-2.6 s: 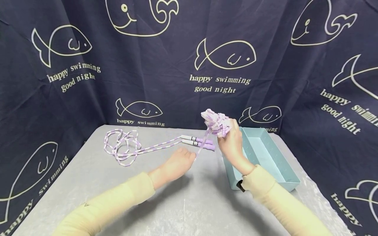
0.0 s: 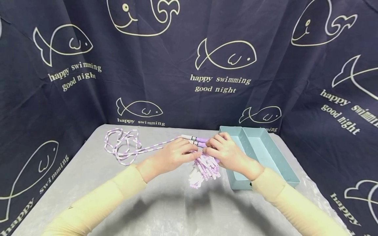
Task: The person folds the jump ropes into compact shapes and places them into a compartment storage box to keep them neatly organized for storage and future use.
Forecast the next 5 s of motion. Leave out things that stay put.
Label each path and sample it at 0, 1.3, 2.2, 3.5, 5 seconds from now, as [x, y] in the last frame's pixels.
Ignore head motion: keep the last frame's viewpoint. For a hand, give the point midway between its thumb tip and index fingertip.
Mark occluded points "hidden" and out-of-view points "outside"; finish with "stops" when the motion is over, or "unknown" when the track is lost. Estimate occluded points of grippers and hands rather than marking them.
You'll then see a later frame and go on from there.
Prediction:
purple and white beaded jump rope: [205, 167] [208, 162] [206, 163] [206, 164] [209, 159]

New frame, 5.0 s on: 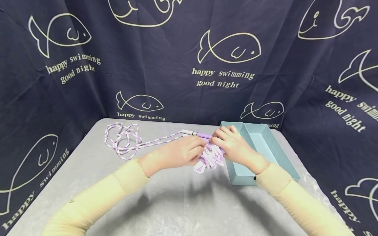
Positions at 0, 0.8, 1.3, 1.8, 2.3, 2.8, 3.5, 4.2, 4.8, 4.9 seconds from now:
purple and white beaded jump rope: [211, 156] [210, 154] [213, 153] [210, 151] [207, 151] [212, 141] [241, 128] [260, 132] [266, 139] [266, 140]
left hand: [203, 153] [198, 151] [198, 158] [200, 150] [197, 148] [202, 139] [201, 130] [206, 133] [203, 138] [202, 139]
right hand: [219, 142] [218, 143] [222, 142] [226, 147] [224, 150] [228, 144] [257, 134] [272, 142] [278, 153] [278, 154]

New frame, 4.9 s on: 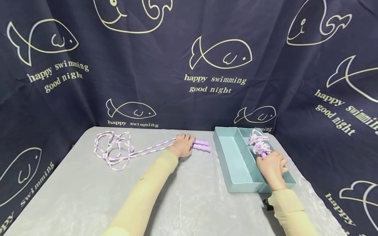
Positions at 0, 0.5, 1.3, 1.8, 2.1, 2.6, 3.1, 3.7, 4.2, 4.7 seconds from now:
purple and white beaded jump rope: [260, 144] [259, 149] [257, 151] [254, 147] [256, 151] [261, 158] stops
purple and white beaded jump rope: [151, 149] [151, 149] [151, 150] [152, 150] [156, 150] [168, 150] [170, 160] [193, 159] [196, 159] [195, 155]
left hand: [196, 145] [195, 147] [192, 146] [193, 140] [192, 137] [196, 139] [199, 146] [192, 154] [194, 152] [192, 150]
right hand: [273, 158] [272, 160] [270, 161] [260, 144] [244, 138] [215, 144] [211, 145] [212, 149] [212, 145] [218, 141]

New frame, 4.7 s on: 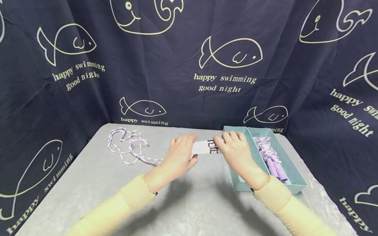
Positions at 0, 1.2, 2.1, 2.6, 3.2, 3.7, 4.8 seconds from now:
purple and white beaded jump rope: [200, 147] [200, 144] [208, 141] [205, 144] [196, 150] [197, 154] [197, 154]
left hand: [199, 147] [190, 170] [185, 168] [190, 160] [200, 140] [203, 131] [199, 128]
right hand: [225, 139] [250, 120] [260, 116] [244, 125] [226, 135] [218, 140] [219, 144]

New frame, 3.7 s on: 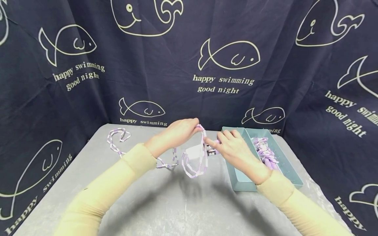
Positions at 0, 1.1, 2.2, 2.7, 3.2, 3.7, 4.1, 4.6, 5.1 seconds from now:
purple and white beaded jump rope: [196, 153] [196, 154] [205, 140] [210, 136] [208, 141] [197, 160] [197, 175] [196, 173] [198, 164]
left hand: [202, 131] [198, 128] [183, 156] [187, 172] [194, 169] [196, 137] [191, 122] [186, 126] [180, 134]
right hand: [216, 140] [217, 144] [233, 130] [236, 128] [230, 133] [216, 148] [211, 157] [212, 155] [219, 149]

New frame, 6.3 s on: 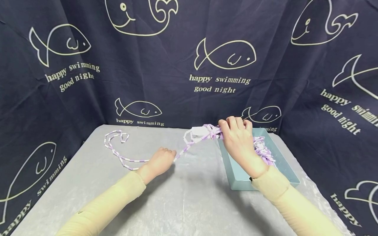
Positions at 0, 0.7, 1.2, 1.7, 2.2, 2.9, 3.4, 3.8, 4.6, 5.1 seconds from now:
purple and white beaded jump rope: [206, 134] [212, 128] [209, 138] [202, 152] [200, 165] [196, 183] [199, 176] [203, 160] [213, 125] [212, 124]
left hand: [175, 159] [183, 173] [188, 162] [187, 141] [181, 127] [177, 124] [172, 134] [175, 147] [180, 168] [181, 172]
right hand: [228, 124] [235, 125] [230, 133] [223, 143] [217, 152] [204, 163] [205, 160] [212, 149] [230, 130] [230, 130]

